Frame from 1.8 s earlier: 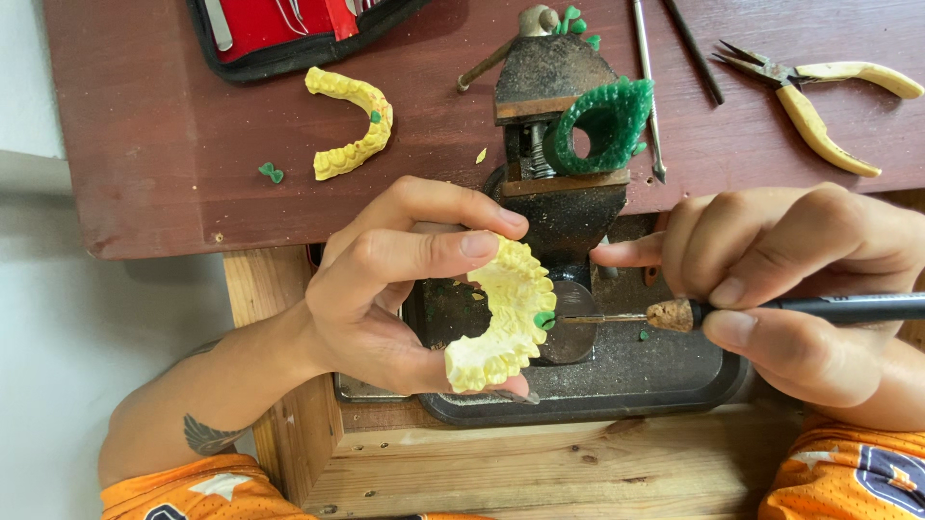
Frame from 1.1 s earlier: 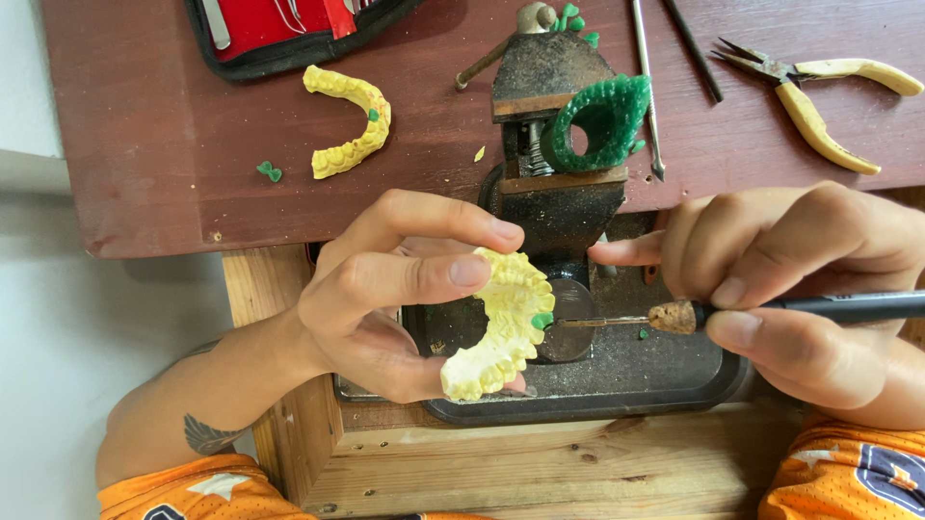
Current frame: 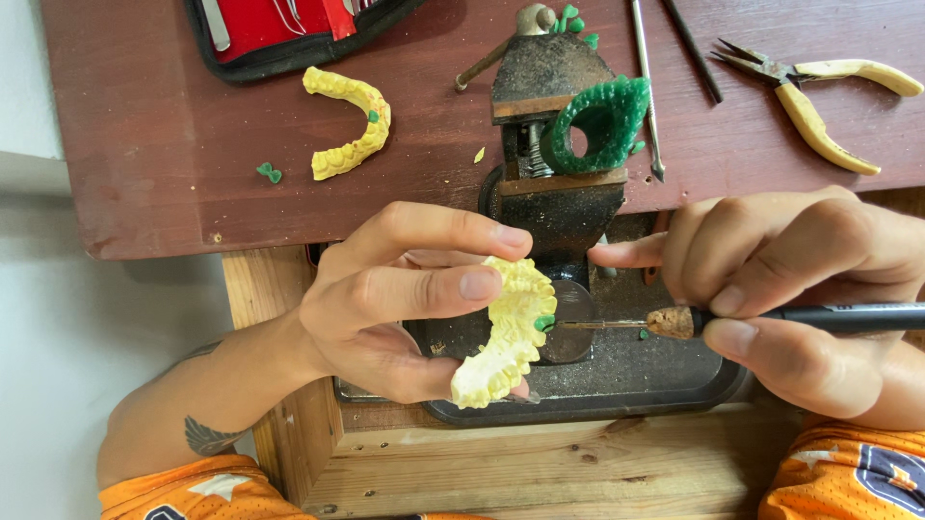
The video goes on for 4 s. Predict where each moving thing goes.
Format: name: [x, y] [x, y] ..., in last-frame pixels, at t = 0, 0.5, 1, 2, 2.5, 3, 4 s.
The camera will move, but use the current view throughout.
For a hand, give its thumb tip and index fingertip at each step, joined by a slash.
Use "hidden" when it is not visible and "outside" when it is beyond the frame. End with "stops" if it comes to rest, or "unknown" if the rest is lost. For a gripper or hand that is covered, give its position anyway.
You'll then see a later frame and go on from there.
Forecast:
pale yellow dental cast with green wax tooth: [516, 326] [515, 326] [513, 319] [499, 317] [493, 300] [521, 320] [534, 336]
electric wax pen with black handle and cork collar: [682, 322] [684, 319] [714, 294] [759, 132] [753, 134] stops
left hand: [522, 385]/[482, 291] [523, 383]/[480, 286] [522, 392]/[473, 264] [503, 372]/[451, 289] [450, 300]/[440, 246] [493, 322]/[498, 260] [500, 335]/[499, 288]
right hand: [728, 325]/[734, 315] [735, 322]/[732, 315] [764, 295]/[776, 278] [792, 149]/[800, 118] [779, 152]/[795, 120] stops

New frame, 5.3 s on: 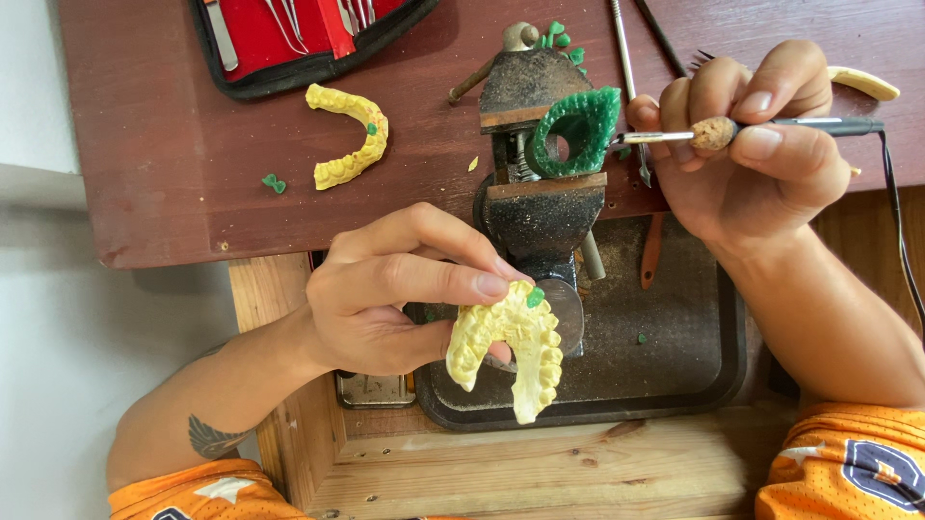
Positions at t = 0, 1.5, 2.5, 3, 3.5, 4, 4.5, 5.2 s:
electric wax pen with black handle and cork collar: [721, 133] [722, 130] [721, 133] [721, 134] [721, 132] [727, 286] [676, 322] [680, 309]
left hand: [510, 348]/[492, 292] [508, 348]/[490, 291] [509, 351]/[492, 291] [510, 350]/[492, 293] [506, 351]/[492, 294] [498, 361]/[482, 300] [505, 356]/[485, 294] [474, 306]/[488, 255]
right hand: [748, 148]/[757, 119] [751, 142]/[760, 117] [749, 144]/[757, 119] [748, 143]/[757, 118] [748, 140]/[757, 121] [763, 306]/[791, 272] [714, 337]/[725, 322] [712, 316]/[721, 301]

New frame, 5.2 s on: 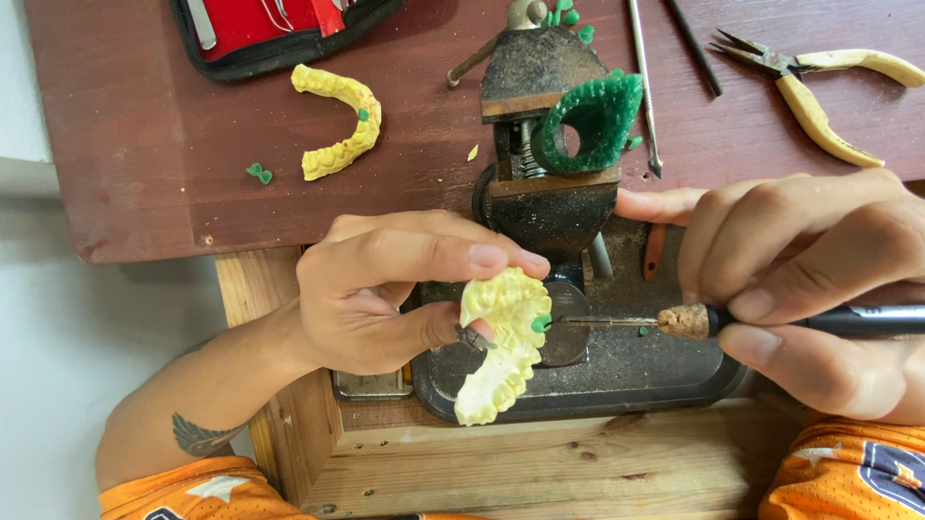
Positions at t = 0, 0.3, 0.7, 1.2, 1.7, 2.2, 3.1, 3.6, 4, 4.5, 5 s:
electric wax pen with black handle and cork collar: [697, 321] [695, 321] [692, 318] [685, 318] [687, 316] [686, 315] [690, 316] [690, 314] [690, 306] stops
right hand: [732, 329]/[745, 315] [727, 329]/[740, 323] [726, 325]/[739, 324] [721, 327]/[738, 313] [722, 328]/[740, 309] [721, 329]/[739, 309] [727, 326]/[740, 316] [726, 325]/[749, 306] [734, 313]/[754, 293] [724, 309]/[749, 285] [725, 308]/[749, 289]

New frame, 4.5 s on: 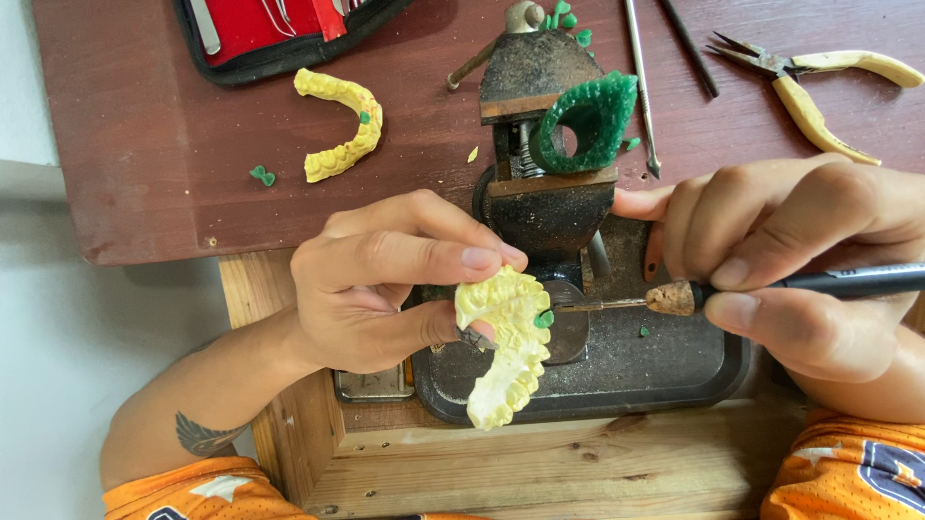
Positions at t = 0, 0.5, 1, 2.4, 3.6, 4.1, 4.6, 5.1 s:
electric wax pen with black handle and cork collar: [682, 298] [683, 299] [681, 300] [756, 191] [739, 123] stops
left hand: [467, 323]/[482, 267] [467, 322]/[482, 268] [467, 323]/[482, 267] [478, 334]/[484, 267] [501, 343]/[486, 285] [511, 355]/[492, 299] [506, 360]/[486, 301] [505, 351]/[484, 297]
right hand: [720, 306]/[744, 282] [721, 304]/[744, 285] [722, 305]/[742, 285] [807, 188]/[805, 167] [772, 139]/[783, 106] stops

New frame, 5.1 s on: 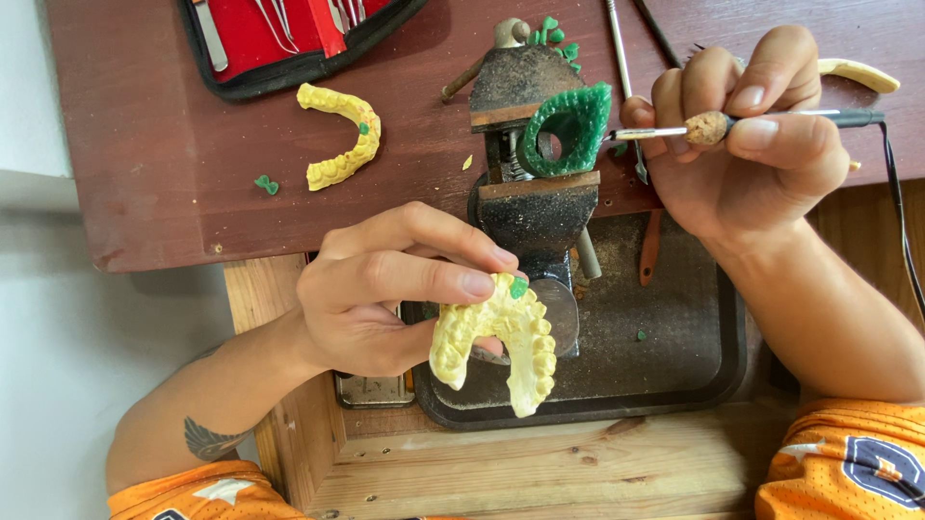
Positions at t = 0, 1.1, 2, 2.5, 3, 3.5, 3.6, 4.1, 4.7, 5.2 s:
electric wax pen with black handle and cork collar: [715, 127] [717, 126] [715, 127] [716, 126] [715, 126] [716, 128] [728, 127] [682, 297] [677, 305] [674, 311]
left hand: [497, 344]/[476, 290] [498, 341]/[481, 285] [498, 344]/[486, 283] [498, 343]/[481, 283] [498, 341]/[486, 281] [498, 343]/[486, 283] [496, 341]/[484, 281] [490, 349]/[481, 288] [483, 315]/[488, 251] [480, 324]/[494, 252]
right hand: [745, 136]/[753, 111] [745, 134]/[754, 111] [743, 135]/[753, 111] [743, 135]/[753, 111] [742, 133]/[751, 110] [744, 134]/[754, 110] [758, 135]/[763, 111] [721, 307]/[746, 289] [714, 314]/[734, 288] [714, 323]/[726, 301]

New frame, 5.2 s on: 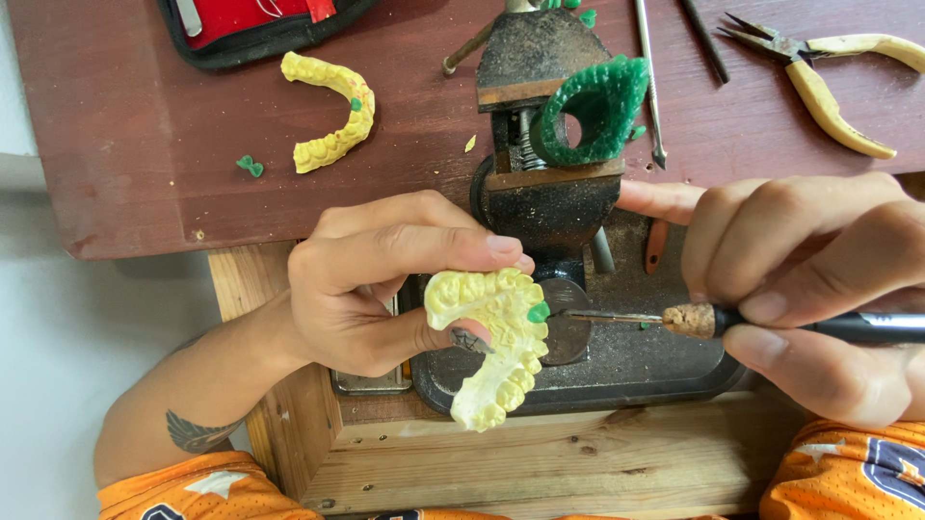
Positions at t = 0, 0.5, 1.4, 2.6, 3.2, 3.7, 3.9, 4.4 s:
electric wax pen with black handle and cork collar: [701, 321] [696, 323] [694, 319] [696, 310] [697, 302] [697, 301] [706, 287] [776, 180]
left hand: [484, 331]/[501, 251] [486, 331]/[499, 251] [486, 328]/[499, 255] [482, 326]/[498, 256] [484, 325]/[501, 257] [479, 326]/[501, 252] [475, 325]/[500, 222] [470, 322]/[483, 239]
right hand: [746, 335]/[765, 314] [738, 336]/[753, 322] [738, 328]/[763, 315] [738, 321]/[763, 303] [738, 307]/[773, 285] [741, 305]/[778, 282] [756, 285]/[780, 262] [818, 180]/[839, 157]

